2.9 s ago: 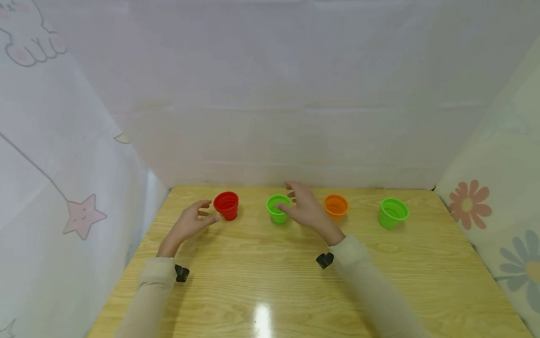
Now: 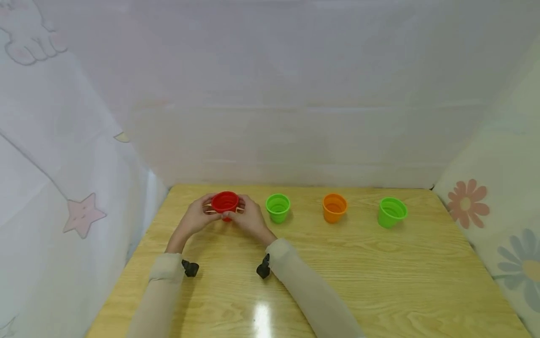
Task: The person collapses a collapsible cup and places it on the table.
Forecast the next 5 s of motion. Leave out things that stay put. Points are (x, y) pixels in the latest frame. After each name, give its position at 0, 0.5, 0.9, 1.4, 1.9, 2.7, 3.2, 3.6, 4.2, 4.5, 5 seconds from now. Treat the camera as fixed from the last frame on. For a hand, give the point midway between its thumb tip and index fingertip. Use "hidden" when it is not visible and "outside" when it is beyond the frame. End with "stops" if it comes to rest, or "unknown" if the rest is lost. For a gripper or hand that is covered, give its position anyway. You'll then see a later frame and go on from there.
red collapsible cup: (225, 205) (230, 209) (240, 212) (262, 219) (288, 226) (302, 235) (301, 239) (300, 242) (301, 247) stops
left hand: (216, 204) (220, 210) (231, 213) (253, 220) (277, 228) (289, 235) (290, 236) (289, 235) (287, 233) (289, 238) (286, 238)
right hand: (223, 204) (227, 210) (238, 212) (259, 219) (286, 229) (302, 238) stops

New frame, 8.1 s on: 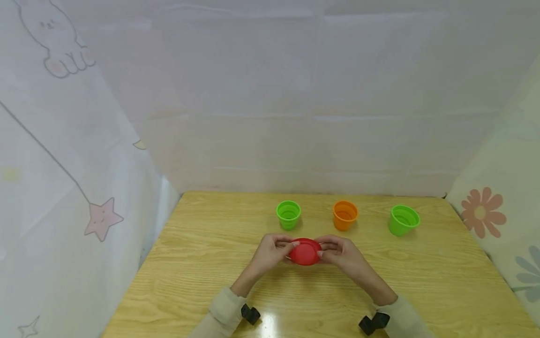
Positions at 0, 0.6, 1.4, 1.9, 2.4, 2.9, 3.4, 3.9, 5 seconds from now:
red collapsible cup: (305, 252) (310, 250) (308, 249) (309, 249) (308, 263) (308, 262) (305, 252) (307, 246) (300, 260)
right hand: (309, 248) (313, 243) (309, 243) (310, 243) (307, 252) (307, 252) (306, 248) (306, 247) (301, 255)

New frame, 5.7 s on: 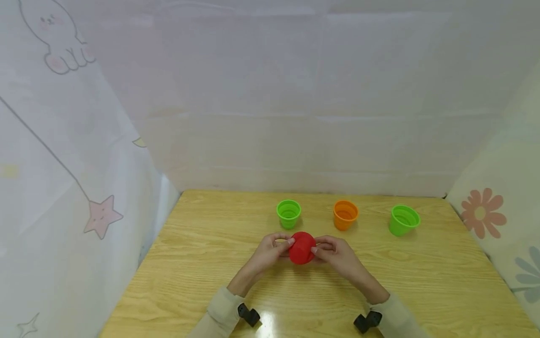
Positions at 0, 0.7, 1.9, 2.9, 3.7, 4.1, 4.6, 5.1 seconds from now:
red collapsible cup: (302, 248) (306, 256) (310, 262) (310, 261) (308, 260) (309, 261) (312, 263) (313, 261)
left hand: (288, 242) (293, 248) (299, 252) (299, 252) (295, 251) (296, 253) stops

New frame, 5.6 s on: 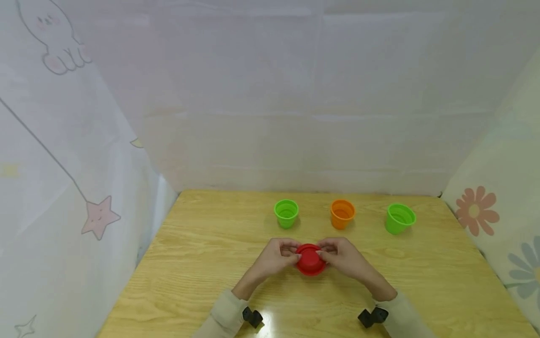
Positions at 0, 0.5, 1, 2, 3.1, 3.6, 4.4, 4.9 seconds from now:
red collapsible cup: (310, 259) (309, 256) (313, 257) (306, 249) (312, 263) (310, 250) (311, 260) (312, 254)

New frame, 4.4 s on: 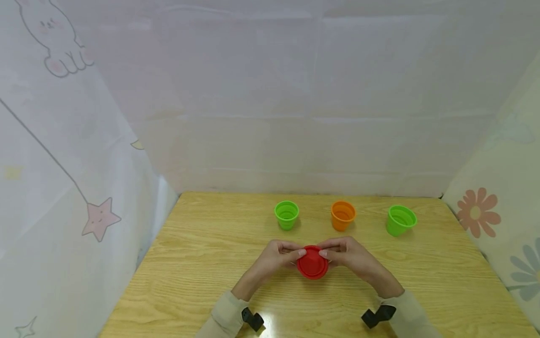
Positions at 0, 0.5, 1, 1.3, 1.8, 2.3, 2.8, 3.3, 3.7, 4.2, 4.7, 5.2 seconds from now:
right hand: (312, 251) (314, 247) (311, 249) (309, 253) (306, 255) (307, 257) (309, 254) (304, 247) (302, 249) stops

